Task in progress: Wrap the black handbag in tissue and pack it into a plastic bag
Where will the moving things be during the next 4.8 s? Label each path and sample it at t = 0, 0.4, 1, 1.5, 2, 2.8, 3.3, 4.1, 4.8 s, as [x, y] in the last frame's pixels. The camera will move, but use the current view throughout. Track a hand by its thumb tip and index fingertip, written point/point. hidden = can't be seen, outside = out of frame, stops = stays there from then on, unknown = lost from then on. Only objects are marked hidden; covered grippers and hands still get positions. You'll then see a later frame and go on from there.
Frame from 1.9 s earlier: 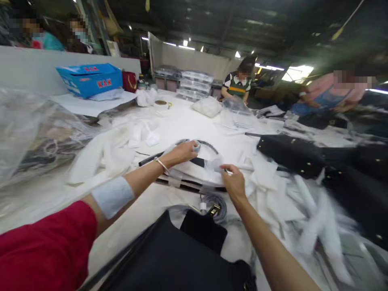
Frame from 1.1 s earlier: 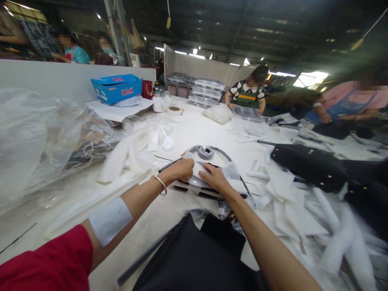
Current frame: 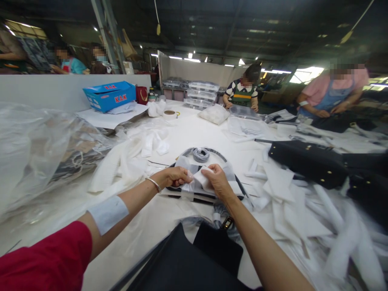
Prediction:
tissue-wrapped black handbag: [201, 184] [201, 184] [201, 184] [201, 184] [201, 184] [203, 183] [202, 183] [202, 180] [202, 130]
white tissue sheet: [201, 178] [200, 176] [198, 182] [197, 182] [202, 183] [207, 185] [206, 189] [199, 181] [195, 127]
left hand: [195, 184]/[190, 180] [192, 181]/[188, 178] [191, 178]/[189, 180] [189, 180]/[188, 178] [185, 177]/[185, 173] [211, 193]/[209, 176] [213, 203]/[210, 185] [170, 175]/[174, 169] [167, 191]/[171, 182]
right hand: [202, 170]/[208, 170] [201, 171]/[205, 169] [199, 174]/[197, 174] [198, 179]/[195, 174] [216, 179]/[214, 181] [216, 183]/[216, 174] [210, 200]/[211, 183] [199, 209]/[195, 179] [206, 138]/[203, 123]

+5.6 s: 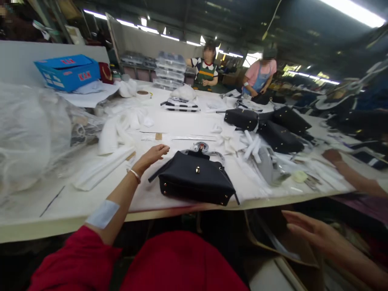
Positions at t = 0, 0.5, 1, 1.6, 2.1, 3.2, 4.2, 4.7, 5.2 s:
black handbag with gold clasp: [196, 178] [194, 175] [212, 179] [213, 180] [209, 177] [210, 186] [209, 196] [210, 204] [224, 199]
left hand: [170, 149]/[170, 151] [178, 166]/[177, 167] [174, 166]/[175, 170] [183, 163]/[185, 169] [190, 168]/[184, 165] [208, 157]/[209, 151] [210, 178]/[213, 177] [192, 155]/[196, 154] [194, 154]/[195, 156]
right hand: [289, 225]/[279, 216] [226, 205]/[224, 188] [215, 197]/[210, 186] [234, 175]/[237, 168] [231, 168]/[234, 161] [210, 169]/[206, 169] [193, 155]/[192, 147] [195, 153]/[197, 154] [195, 143]/[188, 145]

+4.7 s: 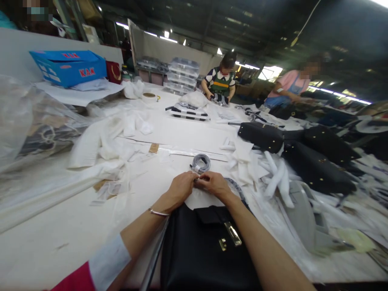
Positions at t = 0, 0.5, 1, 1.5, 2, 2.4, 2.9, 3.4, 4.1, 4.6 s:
black handbag with gold clasp: [209, 249] [220, 239] [223, 240] [222, 242] [219, 242] [220, 254] [221, 257] [218, 257] [211, 250] [208, 242]
left hand: [192, 182]/[198, 180] [195, 181]/[196, 183] [193, 179]/[197, 177] [195, 182]/[195, 182] [195, 182]/[196, 183] [193, 178]/[192, 178] [197, 176]/[197, 182] [202, 189]/[199, 183] [197, 184]/[197, 183] [200, 183]/[198, 181]
right hand: [197, 179]/[199, 180] [198, 164]/[189, 166] [204, 173]/[193, 170] [208, 168]/[208, 164] [205, 165]/[202, 165] [203, 186]/[198, 182] [202, 184]/[201, 183] [205, 189]/[202, 185] [248, 177]/[244, 176] unknown

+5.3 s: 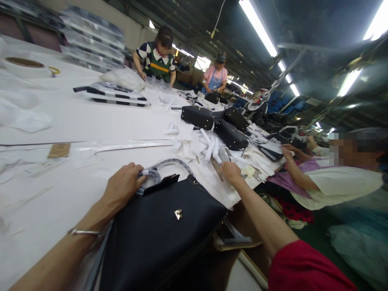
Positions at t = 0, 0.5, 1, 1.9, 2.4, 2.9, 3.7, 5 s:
black handbag with gold clasp: [164, 230] [173, 229] [172, 228] [167, 241] [170, 238] [170, 239] [169, 235] [169, 232]
small paper strip: [217, 168] [175, 138] [157, 158] [150, 192] [143, 177] [143, 174] [149, 168] [147, 160]
left hand: [143, 175]/[141, 174] [140, 173]/[139, 171] [138, 174]/[137, 172] [138, 172]/[138, 170] [138, 171]/[139, 170] [139, 170]/[139, 168] [144, 174]/[147, 168] [146, 173]/[150, 166]
right hand: [221, 170]/[221, 170] [177, 142]/[178, 142] [153, 159]/[155, 152] [146, 184]/[143, 189] [142, 172]/[143, 175] [145, 167]/[139, 169] [148, 177]/[141, 166] [144, 162]/[148, 163]

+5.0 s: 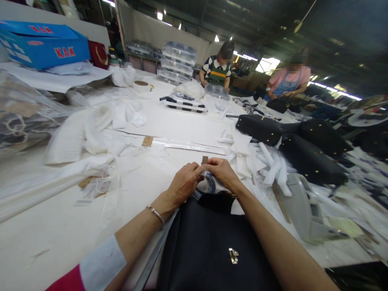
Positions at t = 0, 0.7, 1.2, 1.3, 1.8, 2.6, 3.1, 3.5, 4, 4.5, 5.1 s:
black handbag with gold clasp: [217, 251] [218, 257] [218, 254] [217, 254] [220, 252] [227, 254] [226, 257] [226, 256] [224, 258] [211, 256] [211, 257]
small paper strip: [204, 164] [200, 172] [200, 172] [200, 172] [199, 172] [200, 171] [199, 175] [199, 178] [199, 175] [197, 172] [194, 167]
left hand: [201, 177]/[206, 171] [198, 175]/[198, 170] [199, 177]/[199, 167] [200, 177]/[200, 167] [199, 177]/[199, 164] [198, 177]/[200, 174] [196, 175]/[197, 174] [197, 176]/[199, 173] [198, 178]/[200, 172] [197, 176]/[198, 169] [201, 171]/[196, 163]
right hand: [202, 166]/[204, 167] [200, 178]/[200, 174] [200, 177]/[202, 174] [200, 176]/[203, 175] [203, 175]/[201, 176] [204, 173]/[203, 176] [204, 174]/[201, 176] [201, 177]/[201, 182] [203, 178]/[203, 177] [226, 170]/[225, 168] [340, 227]/[339, 230]

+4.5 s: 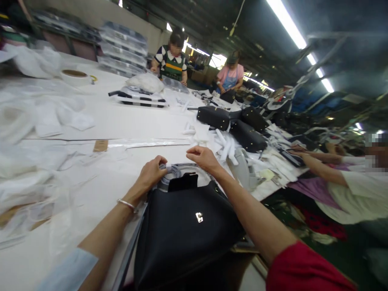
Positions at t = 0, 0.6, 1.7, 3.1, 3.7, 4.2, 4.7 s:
black handbag with gold clasp: [187, 230] [188, 230] [196, 228] [185, 228] [194, 229] stops
left hand: [166, 170]/[166, 164] [168, 164]/[163, 158] [166, 162]/[161, 156] [160, 166]/[162, 159] [165, 167]/[163, 161] [166, 168]/[165, 161] [166, 164]/[162, 151]
right hand: [190, 157]/[189, 156] [263, 176]/[262, 178] [247, 175]/[248, 177] [166, 165]/[167, 170] [168, 163]/[173, 155] [168, 172]/[164, 167] [176, 143]/[176, 145]

